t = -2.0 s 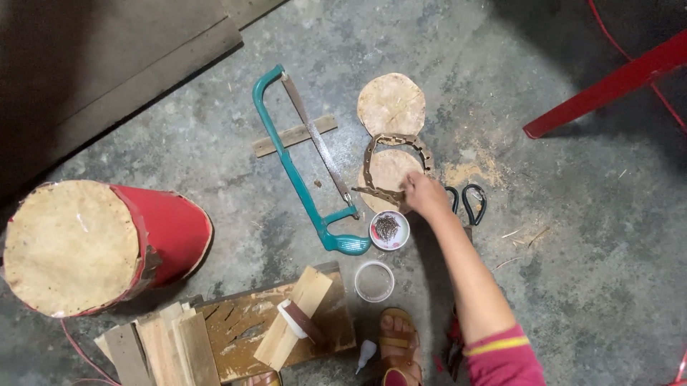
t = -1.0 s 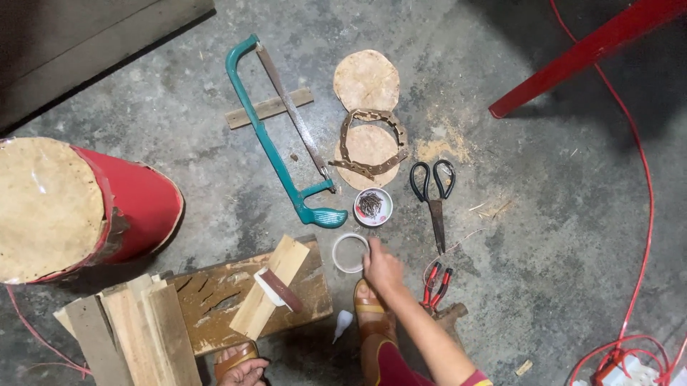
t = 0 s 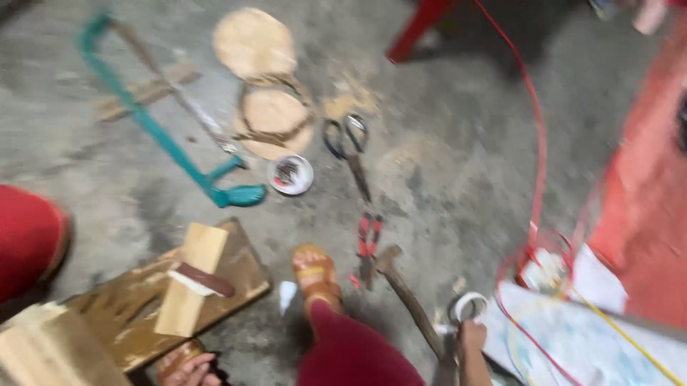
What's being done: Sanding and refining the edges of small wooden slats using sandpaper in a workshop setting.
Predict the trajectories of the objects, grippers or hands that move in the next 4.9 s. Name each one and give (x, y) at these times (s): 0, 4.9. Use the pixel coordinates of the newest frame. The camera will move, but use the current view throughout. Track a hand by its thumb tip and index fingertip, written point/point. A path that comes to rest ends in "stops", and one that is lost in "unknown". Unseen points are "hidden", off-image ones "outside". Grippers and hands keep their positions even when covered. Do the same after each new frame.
left hand: (209, 365)/(217, 353) outside
right hand: (467, 325)/(465, 324) (322, 210)/(292, 202)

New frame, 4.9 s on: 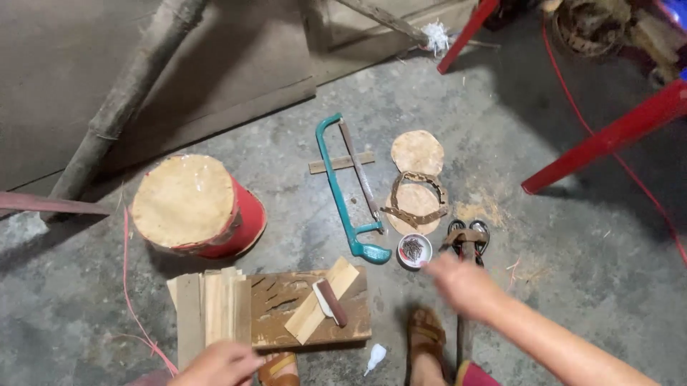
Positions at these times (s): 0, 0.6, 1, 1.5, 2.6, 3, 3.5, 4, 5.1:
pale wooden slat: (322, 300) (325, 288) (322, 293) (316, 297) (315, 294) (309, 296) (317, 297) (307, 301) (311, 301)
white sanding block with brown sandpaper: (330, 302) (339, 283) (320, 281) (287, 298) (297, 276) (314, 258) (329, 263) (302, 267) (279, 311)
left hand: (276, 352)/(255, 372) (323, 316)/(310, 295) (317, 334)/(298, 311) (311, 335)/(308, 328) (290, 327)/(298, 315) (285, 324)/(291, 314) (288, 327)/(294, 311) (296, 329)/(301, 313) (285, 319)/(292, 312)
right hand: (446, 281)/(423, 266) (353, 303)/(357, 274) (319, 304)/(335, 274) (317, 307)/(307, 296) (316, 303)/(305, 280) (342, 282)/(327, 264) (343, 289)/(332, 268) (326, 284)/(306, 274) (301, 317)/(293, 305)

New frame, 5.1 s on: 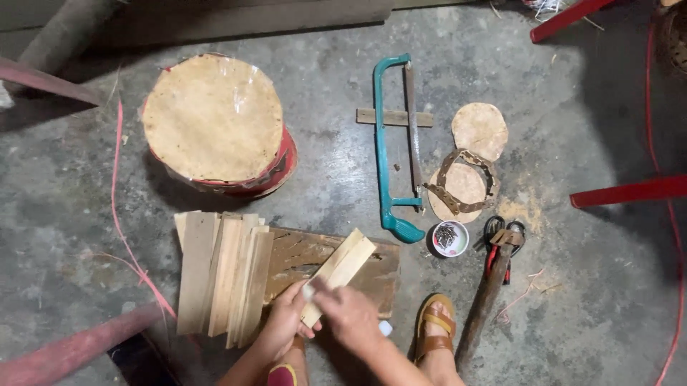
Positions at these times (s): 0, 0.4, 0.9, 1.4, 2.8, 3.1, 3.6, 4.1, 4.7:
white sanding block with brown sandpaper: (315, 289) (340, 280) (411, 261) (412, 264) (425, 265) (416, 262) (373, 269) (329, 283) (361, 259)
black smartphone: (140, 362) (140, 362) (140, 362) (136, 367) (205, 352) (212, 354) stops
left hand: (308, 290)/(312, 281) (315, 291)/(321, 289) (270, 355)/(266, 332) (165, 361)/(110, 378) (229, 385)/(227, 375) outside/(288, 383) (316, 327)/(316, 332) (327, 315)/(332, 318) (331, 315)/(335, 322)
right hand: (330, 295)/(323, 280) (353, 301)/(343, 282) (409, 284)/(403, 264) (409, 285)/(406, 265) (422, 284)/(420, 267) (413, 286)/(412, 264) (375, 292)/(367, 271) (337, 292)/(326, 285) (359, 279)/(356, 258)

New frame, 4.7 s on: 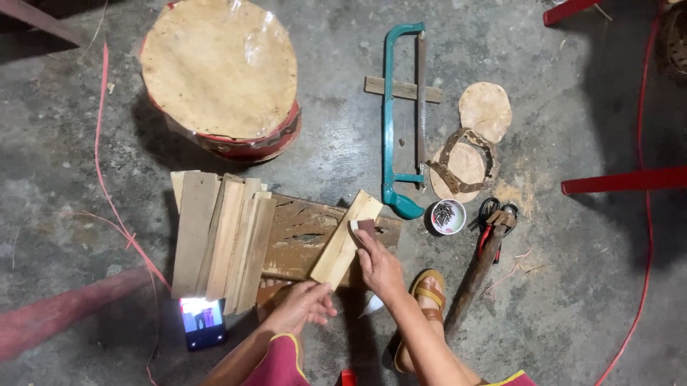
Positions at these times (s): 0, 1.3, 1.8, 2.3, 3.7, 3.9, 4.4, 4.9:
white sanding block with brown sandpaper: (363, 232) (349, 227) (317, 257) (329, 266) (356, 252) (386, 242) (333, 265) (330, 267)
left hand: (330, 285)/(333, 292) (326, 279)/(329, 294) (318, 285)/(322, 289) (323, 280)/(328, 284) (322, 278)/(327, 287) (321, 279)/(330, 281) (322, 280)/(327, 285) (315, 272)/(317, 292)
right hand: (360, 251)/(358, 230) (357, 244)/(342, 225) (340, 272)/(321, 247) (360, 281)/(326, 262) (358, 271)/(349, 250) (399, 260)/(381, 249) (340, 283)/(331, 261) (339, 291)/(324, 267)

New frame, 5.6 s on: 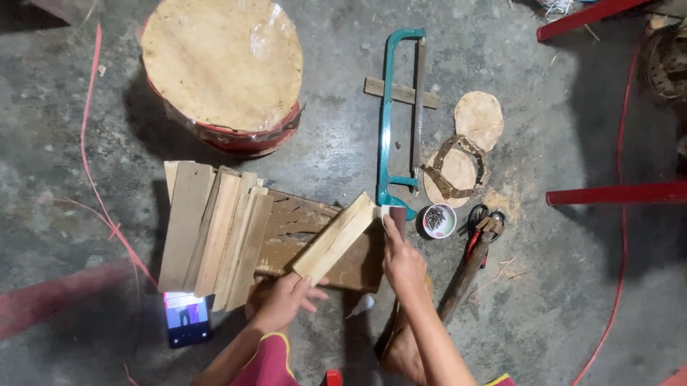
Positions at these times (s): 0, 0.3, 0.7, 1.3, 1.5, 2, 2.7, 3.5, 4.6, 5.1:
pale wooden slat: (335, 239) (338, 241) (334, 241) (338, 237) (337, 241) (345, 250) (345, 253) (343, 248) (334, 244) (335, 242)
white sanding block with brown sandpaper: (394, 220) (315, 273) (344, 239) (311, 259) (392, 218) (369, 239) (397, 230) (323, 256) (373, 211) (374, 222)
left hand: (310, 277)/(322, 279) (300, 267)/(306, 273) (301, 262)/(305, 262) (301, 263)/(296, 271) (301, 264)/(296, 280) (304, 278)/(313, 260) (301, 277)/(312, 260) (307, 274)/(313, 257) stops
right hand: (387, 243)/(385, 219) (321, 289)/(309, 272) (355, 266)/(332, 241) (331, 276)/(307, 257) (401, 244)/(386, 216) (369, 274)/(364, 247) (391, 266)/(381, 231) (342, 278)/(326, 255) (377, 235)/(367, 210) (374, 253)/(361, 224)

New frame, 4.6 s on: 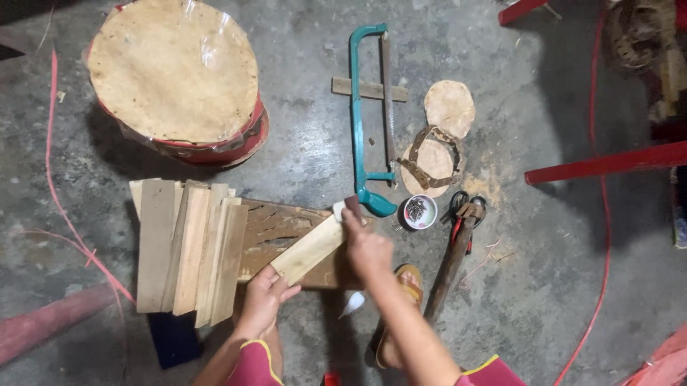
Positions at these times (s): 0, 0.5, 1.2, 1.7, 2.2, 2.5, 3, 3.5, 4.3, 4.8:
white sanding block with brown sandpaper: (348, 210) (350, 221) (299, 269) (322, 251) (346, 235) (299, 269) (321, 253) (349, 237) (354, 217) (353, 213)
left hand: (289, 278)/(291, 261) (287, 278)/(290, 262) (287, 278)/(290, 262) (279, 270)/(290, 262) (279, 268)/(290, 262) (278, 268)/(289, 263) (280, 269)/(290, 261) (278, 270)/(287, 262) (286, 278)/(290, 262) (285, 280)/(289, 266)
right hand: (354, 234)/(342, 210) (353, 252)/(336, 225) (326, 287)/(304, 264) (333, 270)/(320, 249) (353, 258)/(335, 236) (328, 282)/(304, 262) (344, 268)/(319, 249) (356, 264)/(339, 238) (353, 248)/(340, 225) (355, 241)/(337, 212)

